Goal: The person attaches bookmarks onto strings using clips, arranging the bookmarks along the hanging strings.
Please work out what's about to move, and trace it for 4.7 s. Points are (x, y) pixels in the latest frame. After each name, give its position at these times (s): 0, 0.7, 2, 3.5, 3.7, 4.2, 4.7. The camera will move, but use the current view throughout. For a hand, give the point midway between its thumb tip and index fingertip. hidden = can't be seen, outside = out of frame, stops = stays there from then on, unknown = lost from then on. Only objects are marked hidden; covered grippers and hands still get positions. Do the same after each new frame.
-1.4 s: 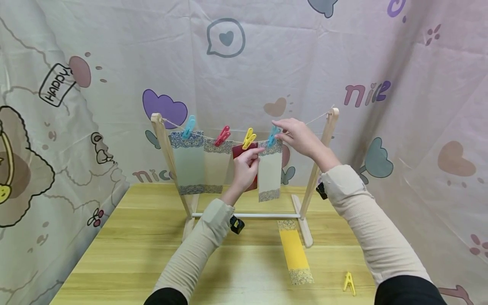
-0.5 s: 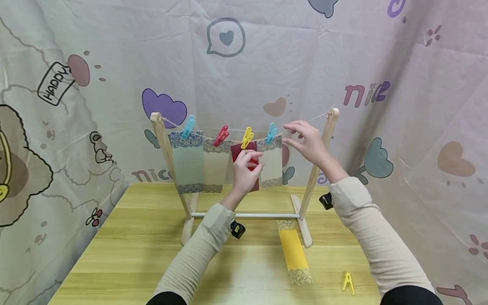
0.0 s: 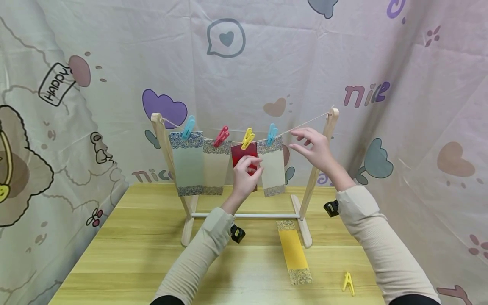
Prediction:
left hand: (258, 164) (257, 172) (265, 193) (268, 220) (269, 223) (271, 231) (274, 234)
right hand: (288, 140) (297, 153) (313, 183) (329, 224) (331, 230) (333, 242) (335, 256)

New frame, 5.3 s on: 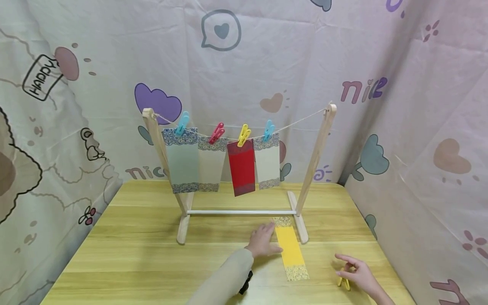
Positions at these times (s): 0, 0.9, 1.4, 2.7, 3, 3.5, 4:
yellow bookmark with patterned ends: (290, 247) (290, 247) (282, 251) (278, 265) (277, 269) (276, 273) (276, 274)
yellow plastic clothespin: (344, 280) (344, 276) (343, 275) (343, 274) (341, 270) (339, 267) (338, 259)
left hand: (275, 239) (279, 249) (271, 252) (268, 249) (265, 252) stops
right hand: (335, 268) (339, 277) (338, 278) (334, 276) (333, 273) (331, 270) (330, 263)

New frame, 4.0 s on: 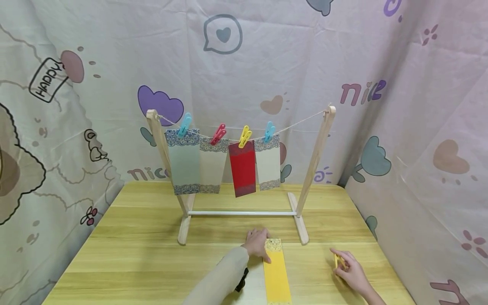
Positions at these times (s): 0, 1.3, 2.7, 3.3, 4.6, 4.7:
yellow bookmark with patterned ends: (276, 274) (276, 264) (280, 242) (286, 233) (289, 211) (290, 210)
yellow plastic clothespin: (339, 259) (332, 250) (329, 224) (328, 210) (322, 167) (322, 164)
left hand: (267, 253) (264, 235) (270, 216) (274, 207) (278, 190) (278, 188)
right hand: (330, 263) (333, 255) (331, 226) (331, 211) (327, 167) (327, 165)

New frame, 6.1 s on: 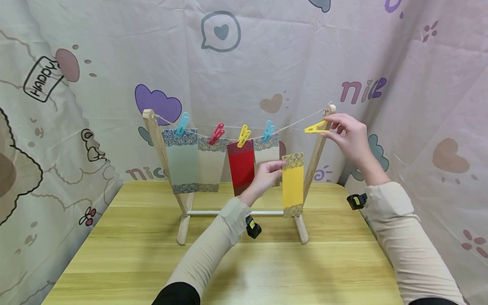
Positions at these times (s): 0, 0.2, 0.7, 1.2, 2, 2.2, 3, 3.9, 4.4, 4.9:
yellow bookmark with patterned ends: (293, 186) (294, 182) (296, 175) (295, 168) (294, 160) (294, 158) (295, 156) (292, 156) stops
yellow plastic clothespin: (316, 128) (316, 123) (313, 116) (308, 116) (304, 118) (303, 120) (301, 124) (297, 125) stops
left hand: (281, 167) (282, 165) (284, 158) (283, 153) unknown
right hand: (321, 125) (321, 120) (318, 111) (312, 110) (306, 112) (305, 113) (302, 117) (294, 119) (287, 114) (292, 117)

